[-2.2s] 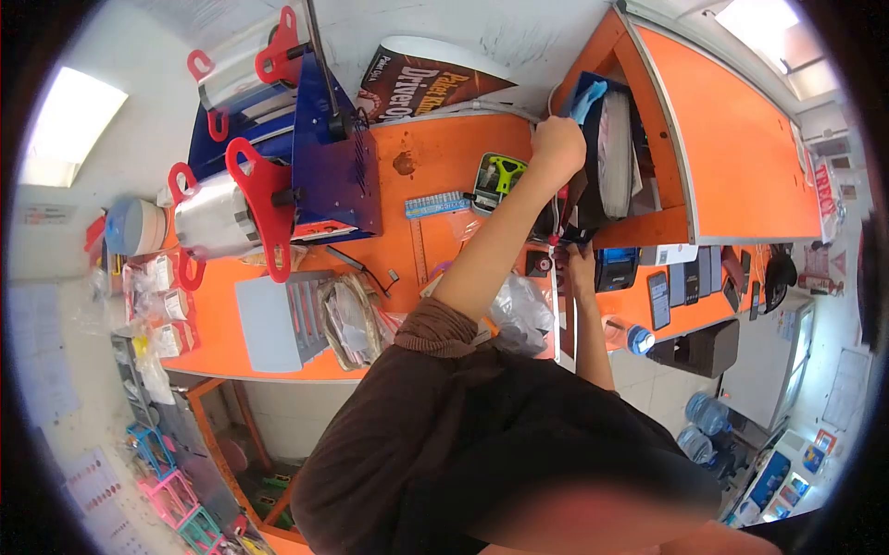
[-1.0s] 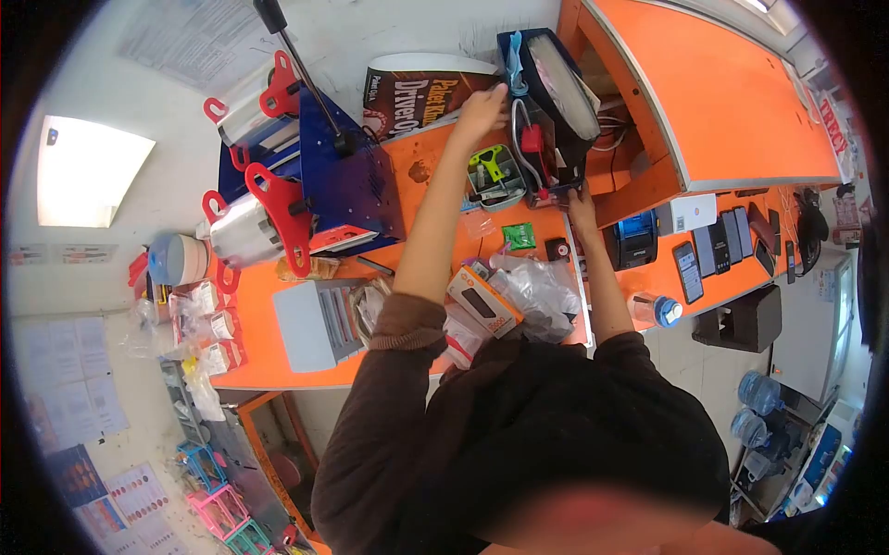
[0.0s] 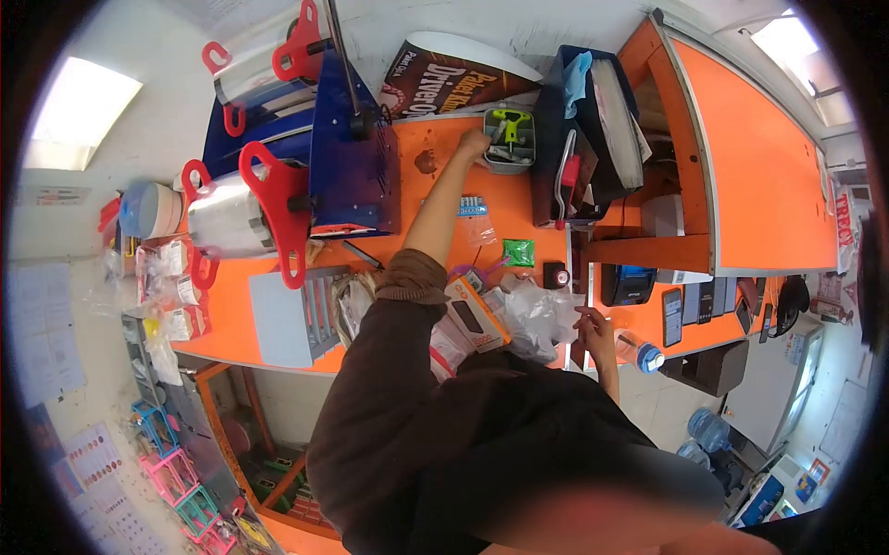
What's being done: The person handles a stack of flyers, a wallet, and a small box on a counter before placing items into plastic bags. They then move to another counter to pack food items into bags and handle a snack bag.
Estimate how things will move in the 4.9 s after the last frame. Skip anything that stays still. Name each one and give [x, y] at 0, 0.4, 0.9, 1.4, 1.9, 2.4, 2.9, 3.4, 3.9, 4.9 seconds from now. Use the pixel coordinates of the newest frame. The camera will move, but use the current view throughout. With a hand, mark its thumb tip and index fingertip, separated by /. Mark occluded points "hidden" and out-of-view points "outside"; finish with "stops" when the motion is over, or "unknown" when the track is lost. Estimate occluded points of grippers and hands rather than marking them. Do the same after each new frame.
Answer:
blue battery blister strip: [471, 207] [471, 207] [467, 209] [470, 289] [561, 369] [505, 411] [449, 388] [442, 486] hidden hidden
gray-blue slotted organizer: [294, 316] [294, 316] [294, 316] [294, 316] [294, 316] [294, 316] [290, 325] [329, 439] [453, 228] [420, 163]
left hand: [491, 137]/[491, 138] [468, 158]/[458, 149] [447, 219]/[451, 197] [451, 279]/[450, 249] [418, 361]/[392, 345] [252, 375]/[253, 365] [267, 352]/[263, 333] [319, 505]/[294, 486] [418, 304]/[403, 265] [377, 339]/[353, 330]
right hand: [584, 316]/[577, 310] [565, 277]/[559, 268] [468, 232]/[490, 209] [508, 254]/[511, 236] [555, 376]/[557, 352] [528, 416]/[517, 386] [476, 392]/[472, 374] [446, 513]/[444, 448] [494, 284]/[491, 228] [439, 172]/[445, 156]

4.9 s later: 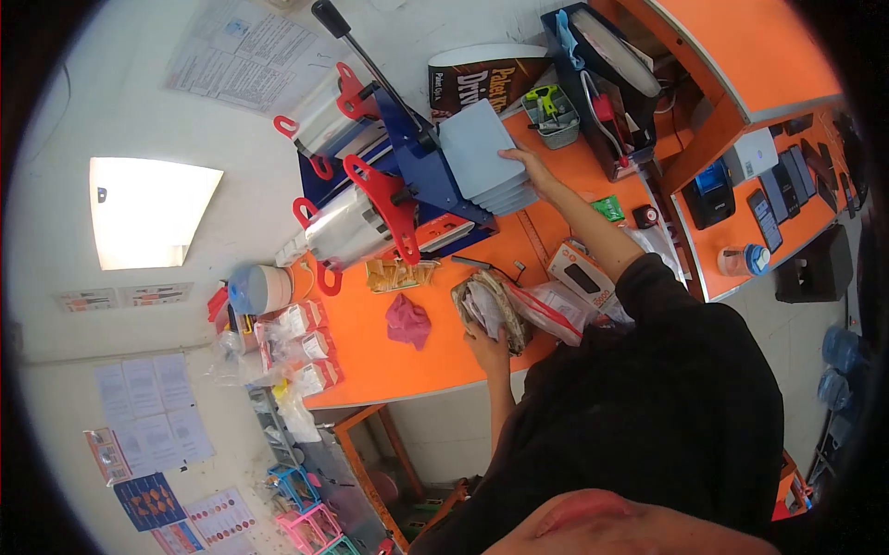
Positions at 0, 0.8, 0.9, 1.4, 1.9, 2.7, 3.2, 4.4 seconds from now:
gray basket with green tool: [551, 117] [551, 117] [551, 117] [551, 117] [551, 117] [551, 117] [551, 117] [529, 114]
tan pouch stuffed with papers: [490, 311] [488, 330] [485, 337] [461, 344] [462, 348] [590, 190] [561, 172] [554, 163]
left hand: [503, 325]/[479, 324] [485, 345]/[479, 351] [480, 356]/[473, 361] [453, 367]/[449, 367] [451, 376]/[449, 375] [604, 200]/[589, 203] [600, 199]/[561, 187] [586, 192]/[561, 189]
right hand: [503, 152]/[504, 143] [517, 144]/[516, 135] [517, 145]/[515, 137] [502, 153]/[509, 135] [397, 57]/[395, 38] [604, 202]/[606, 160] [579, 180]/[570, 162] [552, 103]/[545, 100]

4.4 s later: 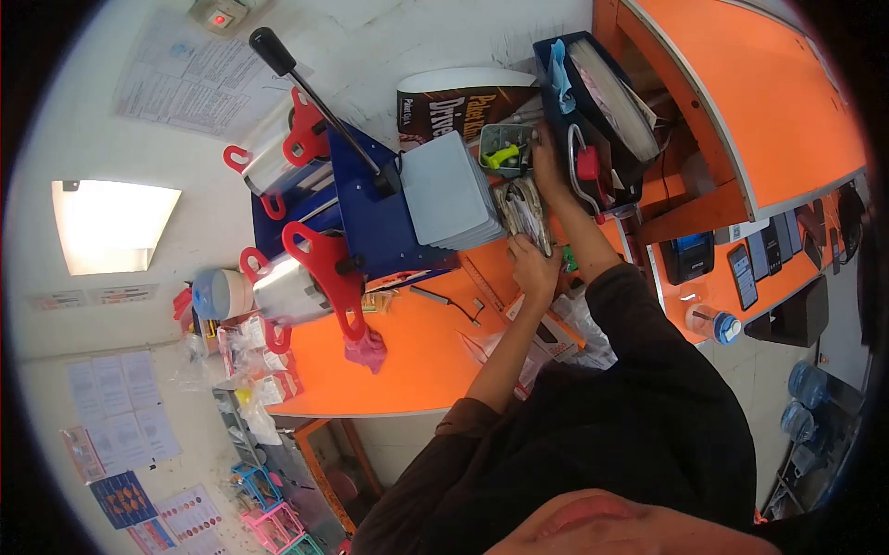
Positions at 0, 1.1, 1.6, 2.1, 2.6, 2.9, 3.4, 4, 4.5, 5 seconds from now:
dark blue file holder with books: [597, 128] [597, 128] [597, 128] [597, 128] [597, 128] [597, 128] [597, 128] [590, 146] [585, 146] [618, 146]
gray basket with green tool: [506, 148] [510, 112] [527, 152] [528, 147] [527, 148] [527, 143] [543, 146] stops
tan pouch stuffed with papers: [524, 215] [498, 174] [488, 174] [493, 172] [493, 173] [500, 179] [510, 188] stops
left hand: [555, 247]/[528, 241] [527, 196]/[511, 195] [520, 205]/[501, 197] [515, 198]/[494, 187] [517, 206]/[501, 188] [533, 227]/[528, 204] [587, 242]/[568, 206] [608, 205]/[590, 180] [602, 205]/[581, 175] [667, 293]/[647, 257]
right hand: [532, 141]/[525, 136] [512, 160]/[512, 148] [503, 191]/[512, 182] [514, 159]/[516, 158] [529, 172]/[528, 161] [537, 170]/[535, 162] [557, 239]/[550, 216] [660, 326]/[658, 321] [664, 343]/[661, 340] [674, 389]/[673, 384]

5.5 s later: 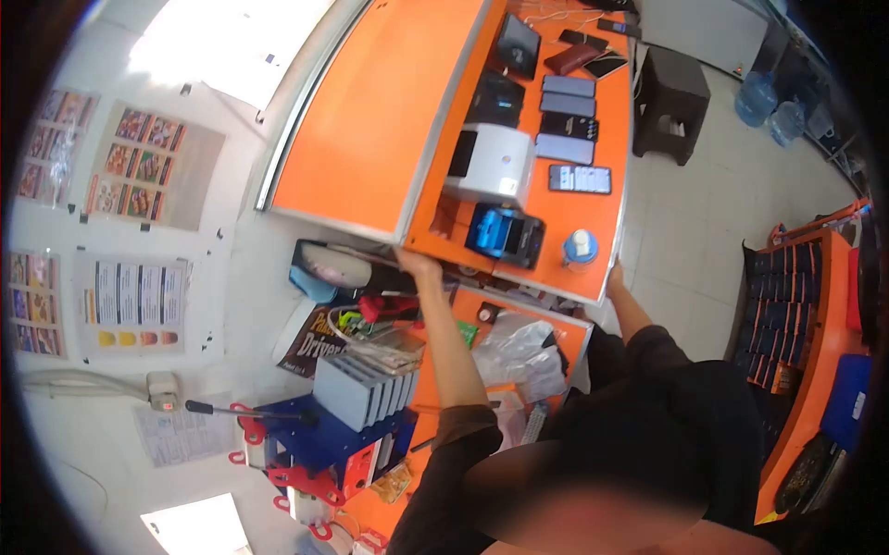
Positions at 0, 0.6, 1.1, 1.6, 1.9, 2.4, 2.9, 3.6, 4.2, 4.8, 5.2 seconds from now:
dark blue file holder with books: [358, 280] [358, 280] [358, 280] [358, 280] [358, 280] [369, 276] [367, 282] [372, 293] [372, 293] [372, 293] [370, 281]
orange desk with raised shelf: [438, 139] [434, 172] [427, 196] [439, 189] [439, 120] stops
left hand: [386, 237]/[411, 220] [392, 250]/[415, 232] [384, 247]/[409, 230] [387, 247]/[404, 228] [404, 275]/[420, 267] [429, 304]/[406, 310] [432, 304]/[403, 312] [462, 333]/[434, 322] [490, 404]/[470, 395] [493, 442]/[484, 431] [483, 401]/[474, 388]
right hand: [615, 251]/[597, 249] [609, 261]/[594, 260] [593, 255]/[580, 257] [595, 259]/[585, 261] [615, 283]/[617, 288] [521, 320]/[520, 321] [531, 323]/[527, 323] [553, 343]/[548, 342] [502, 331]/[492, 318] [336, 320]/[331, 302] [328, 306]/[325, 299]

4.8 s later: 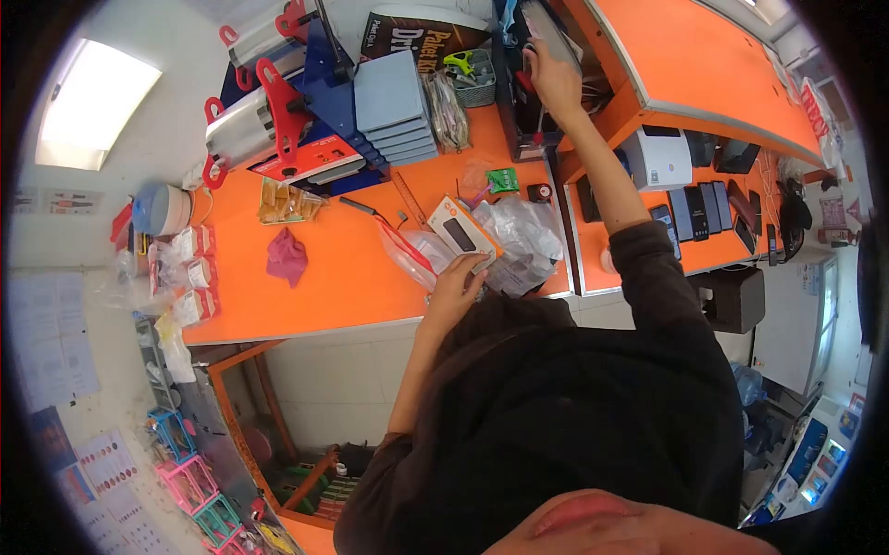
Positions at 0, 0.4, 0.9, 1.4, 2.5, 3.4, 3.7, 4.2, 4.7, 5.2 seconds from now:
dark blue file holder with books: [532, 83] [538, 74] [536, 80] [536, 78] [555, 88] [546, 106] stops
flat plastic packet with white label: [520, 271] [520, 271] [520, 271] [520, 271] [520, 271] [520, 271] [520, 271] [515, 268] [516, 243] [408, 247]
crumpled translucent plastic bag: [522, 233] [522, 233] [522, 233] [522, 233] [522, 233] [522, 233] [522, 233] [505, 227] [546, 221] [548, 229]
left hand: [485, 272]/[487, 256] [527, 237]/[530, 221] [531, 164]/[504, 122] [488, 118]/[479, 110] [499, 89]/[514, 110] [494, 233]/[487, 217] [447, 268]/[441, 256] [430, 276]/[427, 266] [454, 262]/[447, 237] [385, 264]/[389, 235]
right hand: [521, 55]/[533, 44] [510, 42]/[517, 37] [554, 139]/[554, 149] [549, 128]/[529, 133] [561, 139]/[549, 140] [533, 194]/[539, 177] [535, 192]/[536, 179] [504, 255]/[522, 222] [527, 262]/[535, 244] [553, 213]/[560, 202]

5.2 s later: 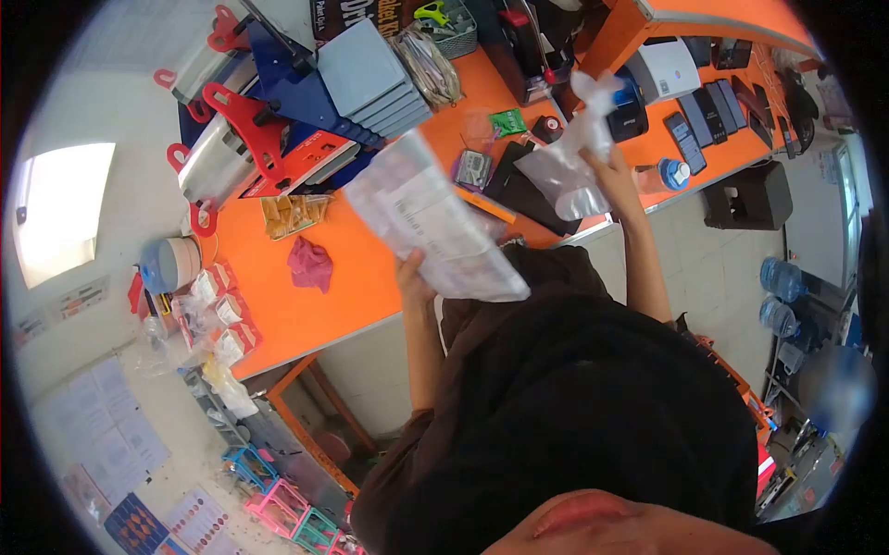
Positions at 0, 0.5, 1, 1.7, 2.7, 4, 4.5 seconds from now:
flat plastic packet with white label: [433, 222] [412, 227] [470, 156] [347, 16] hidden hidden hidden
crumpled translucent plastic bag: [572, 164] [477, 196] [516, 209] [516, 209] [512, 198] [502, 200] [496, 201]
clear zip bag with red seal: [449, 222] [449, 222] [449, 222] [449, 222] [449, 222] [616, 159] [613, 139]
orange and white product box: [486, 205] [486, 205] [486, 205] [486, 205] [486, 205] [470, 224] [466, 221]
left hand: [417, 252]/[411, 218] [404, 250]/[381, 226] [476, 168]/[453, 142] [399, 114]/[382, 85] [416, 212]/[399, 194] [457, 218]/[427, 204] [454, 208]/[446, 208]
right hand: [579, 149]/[581, 135] [511, 207]/[489, 186] [511, 146]/[501, 121] [351, 2]/outside [517, 171]/[518, 166] [640, 190]/[635, 168] [620, 164]/[633, 145]

